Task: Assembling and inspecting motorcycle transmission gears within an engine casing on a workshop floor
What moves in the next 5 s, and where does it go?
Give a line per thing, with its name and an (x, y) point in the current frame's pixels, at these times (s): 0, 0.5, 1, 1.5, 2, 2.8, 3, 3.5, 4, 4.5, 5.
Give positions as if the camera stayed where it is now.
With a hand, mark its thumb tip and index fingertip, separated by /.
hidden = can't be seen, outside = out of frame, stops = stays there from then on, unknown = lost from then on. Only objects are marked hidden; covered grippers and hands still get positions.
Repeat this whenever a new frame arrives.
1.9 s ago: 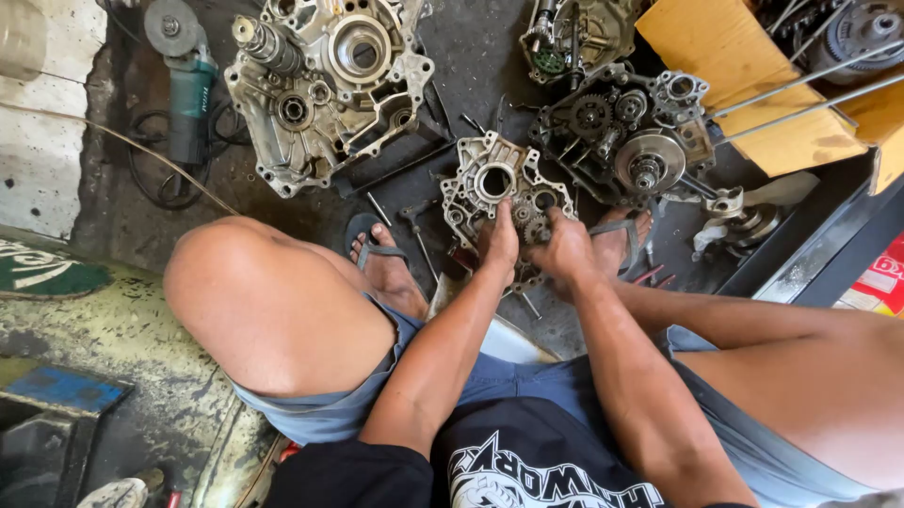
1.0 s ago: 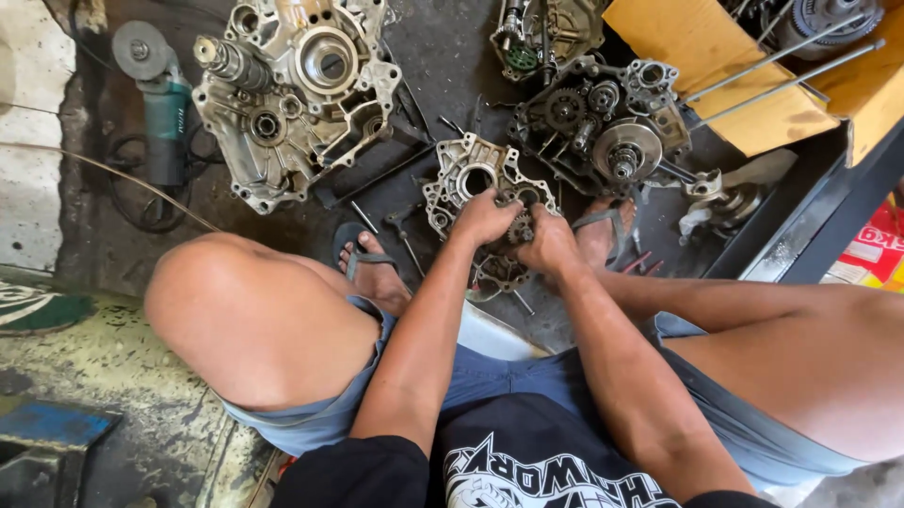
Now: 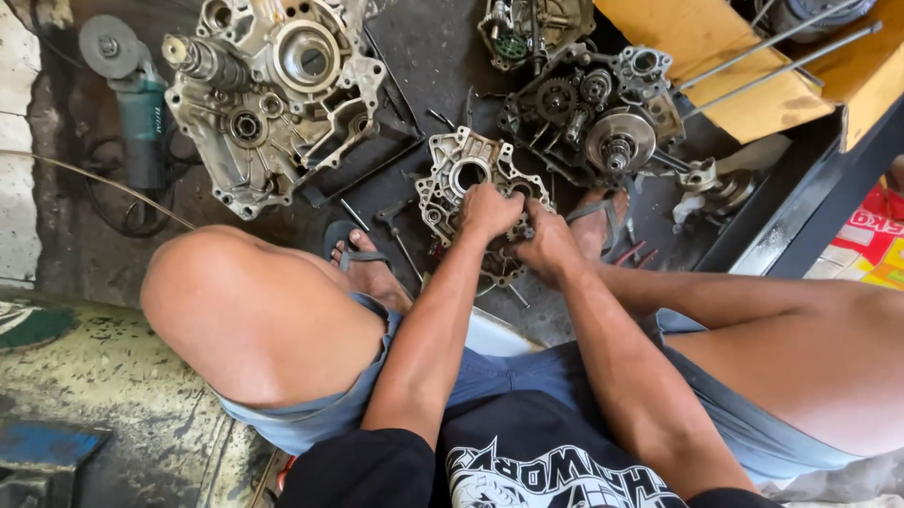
large transmission shaft with stacked gears: (520, 229) (523, 228) (519, 227) (516, 234) (514, 234) (518, 240) (518, 240) (514, 241) (574, 213) (564, 247) (530, 283)
slim transmission shaft with small gears: hidden hidden (497, 211) (506, 209) (505, 210) (509, 200) (514, 192) (502, 144) (470, 157) (458, 193) (458, 193)
large flat gear with holes: hidden hidden hidden hidden hidden hidden hidden hidden (592, 217) (582, 253) (534, 285)
left hand: (523, 202)/(507, 209) (523, 194)/(496, 198) (486, 193)/(480, 200) (490, 201)/(476, 202) (488, 192)/(484, 196) (526, 203)/(503, 206) (532, 199)/(509, 205) (529, 151)/(508, 150) (483, 219)/(479, 175) (551, 176)/(532, 176) (538, 304)/(529, 231)
right hand: (510, 247)/(521, 209) (503, 252)/(522, 210) (507, 248)/(519, 206) (502, 260)/(517, 212) (505, 250)/(515, 209) (514, 261)/(520, 219) (509, 264)/(518, 219) (507, 263)/(513, 215) (540, 250)/(562, 196) (524, 281)/(551, 228) (521, 333)/(534, 246)

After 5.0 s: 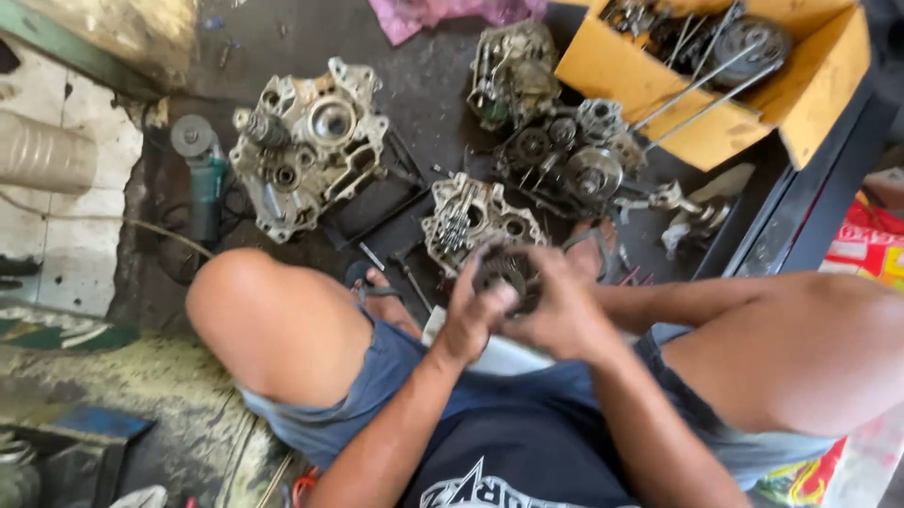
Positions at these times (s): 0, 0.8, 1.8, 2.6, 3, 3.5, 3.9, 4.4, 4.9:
large transmission shaft with stacked gears: (506, 278) (473, 270) (474, 260) (475, 264) (477, 264) (479, 260) (470, 261) (443, 272) (437, 275)
large flat gear with holes: (508, 279) (507, 264) (474, 264) (478, 269) (478, 268) (480, 260) (479, 267) (473, 270) (461, 279)
left hand: (508, 289)/(504, 239) (405, 259)/(487, 219) (459, 260)/(476, 222) (469, 247)/(469, 226) (468, 246)/(465, 232) (456, 250)/(460, 235) (478, 258)/(461, 227) (403, 260)/(473, 235) (405, 262)/(472, 234)
right hand: (502, 323)/(506, 248) (512, 292)/(510, 221) (485, 296)/(496, 225) (472, 292)/(489, 245) (469, 292)/(481, 240) (475, 294)/(491, 238) (470, 298)/(485, 246) (520, 276)/(534, 220) (512, 281)/(513, 257)

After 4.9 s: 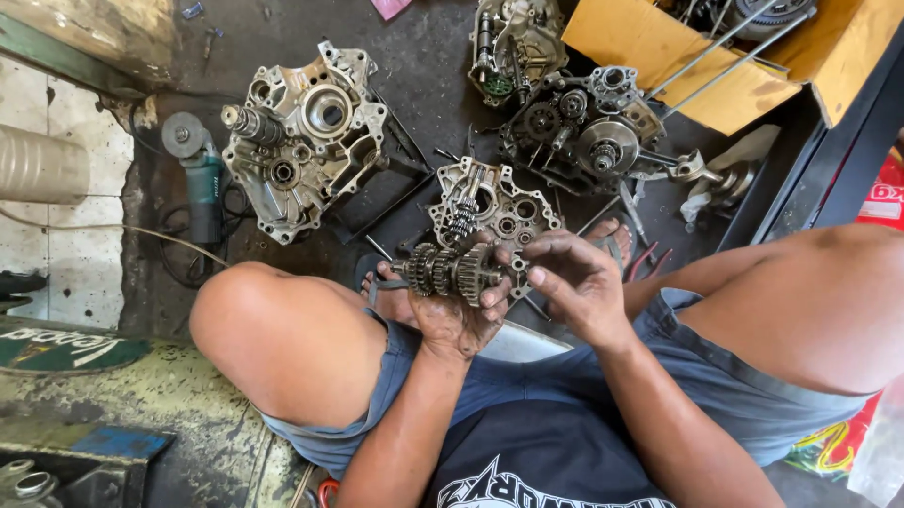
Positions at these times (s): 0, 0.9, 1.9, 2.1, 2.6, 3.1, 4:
large transmission shaft with stacked gears: (452, 272) (493, 277) (489, 262) (486, 273) (482, 268) (469, 259) (465, 260)
large flat gear with holes: (477, 275) (477, 274) (495, 274) (491, 278) (492, 271) stops
left hand: (418, 261)/(486, 227) (449, 243)/(498, 233) (470, 227)/(475, 225) (466, 237)/(473, 240) (468, 236)/(462, 236) (469, 238)/(446, 225) (472, 242)/(448, 225)
right hand: (531, 274)/(530, 248) (510, 294)/(516, 275) (491, 287)/(506, 270) (488, 286)/(502, 257) (489, 277)/(490, 262) (497, 274)/(500, 260) (494, 276)/(498, 268)

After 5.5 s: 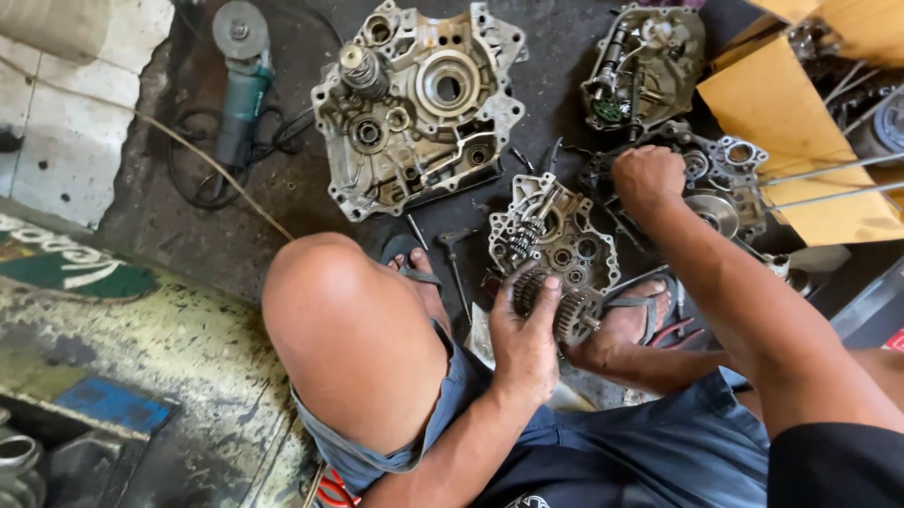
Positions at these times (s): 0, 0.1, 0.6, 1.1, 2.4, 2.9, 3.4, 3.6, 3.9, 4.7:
large transmission shaft with stacked gears: (554, 305) (555, 303) (558, 303) (561, 284) (576, 311) (563, 307) (565, 339) (569, 328) (562, 324) (561, 314)
large flat gear with holes: (575, 317) (577, 316) (577, 316) (580, 297) (600, 325) (604, 348) (580, 370) (586, 362) (578, 356) (575, 353)
left hand: (554, 279)/(532, 260) (553, 279)/(532, 261) (552, 282)/(538, 263) (556, 263)/(539, 251) (576, 296)/(576, 278) (562, 287)/(567, 285) (569, 294)/(579, 301) (564, 291)/(573, 283) (561, 290)/(572, 283) (569, 295)/(570, 275)
right hand: (637, 162)/(641, 165) (634, 160)/(639, 163) (570, 240)/(567, 229) (706, 217)/(704, 192) (580, 365)/(625, 291) (580, 381)/(622, 339) (591, 388)/(600, 367) (589, 381)/(585, 363) (589, 372)/(587, 354) (590, 366)/(592, 353)

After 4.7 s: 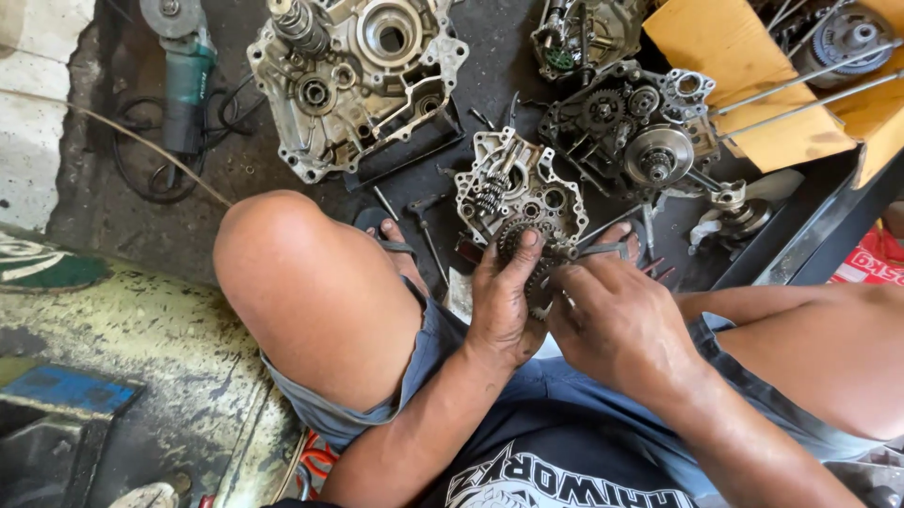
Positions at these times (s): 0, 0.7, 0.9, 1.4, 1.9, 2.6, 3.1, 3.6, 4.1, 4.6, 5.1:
large transmission shaft with stacked gears: (530, 255) (528, 254) (527, 254) (521, 255) (523, 261) (524, 255) (519, 250) (539, 238) (537, 236) (542, 240) (531, 237)
large flat gear with holes: (545, 288) (549, 293) (547, 292) (543, 292) (544, 283) (542, 279) (539, 294) (535, 303) (535, 305) (539, 310) (532, 306)
left hand: (534, 234)/(535, 217) (546, 226)/(536, 217) (545, 228)/(533, 220) (539, 227)/(523, 219) (527, 213)/(519, 214) (517, 220)/(513, 216) (515, 212)/(514, 222) (521, 223)/(547, 219) (530, 223)/(539, 216) (538, 228)/(542, 219) (524, 233)/(529, 227)
right hand: (561, 299)/(561, 286) (555, 303)/(567, 299) (557, 308)/(563, 297) (551, 306)/(552, 286) (564, 293)/(555, 284) (621, 271)/(598, 258) (550, 313)/(556, 301) (555, 312)/(555, 306) (554, 317)/(545, 322) (547, 316)/(549, 298) (542, 344)/(547, 306)

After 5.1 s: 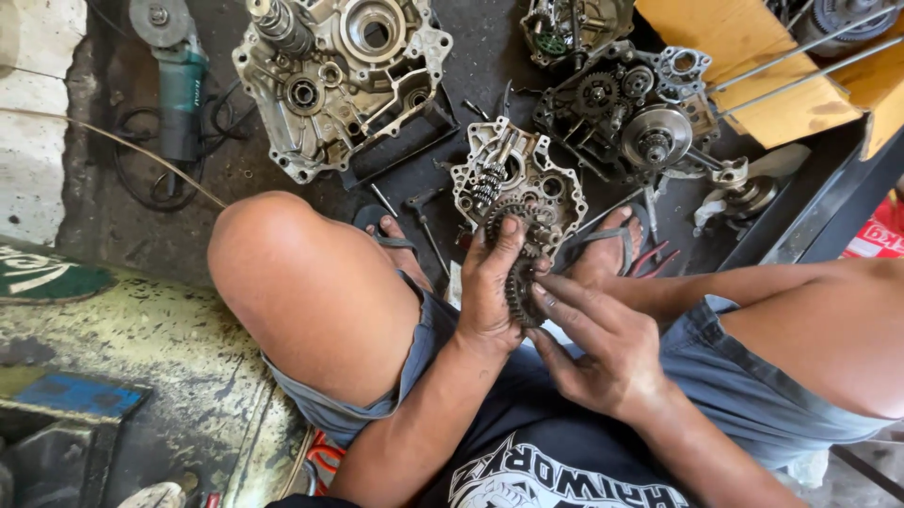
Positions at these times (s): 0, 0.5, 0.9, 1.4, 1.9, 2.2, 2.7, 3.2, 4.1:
large transmission shaft with stacked gears: (520, 226) (517, 217) (522, 222) (536, 232) (540, 239) (539, 245) (542, 244) (535, 242) (549, 247)
large flat gear with holes: (523, 294) (524, 282) (579, 262) (569, 262) (577, 266) (567, 263) (564, 258) (559, 251) (572, 258)
left hand: (512, 221)/(518, 215) (506, 209)/(508, 208) (530, 225)/(515, 186) (540, 233)/(535, 195) (550, 246)/(522, 192) (536, 240)/(523, 198) (530, 237)/(534, 233) (529, 225)/(522, 208) (539, 231)/(537, 226)
right hand: (533, 331)/(535, 293) (538, 314)/(533, 291) (610, 256)/(598, 234) (592, 239)/(588, 217) (563, 305)/(595, 224) (566, 298)/(587, 228) (622, 275)/(647, 234) (585, 269)/(601, 237) (589, 252)/(588, 246)

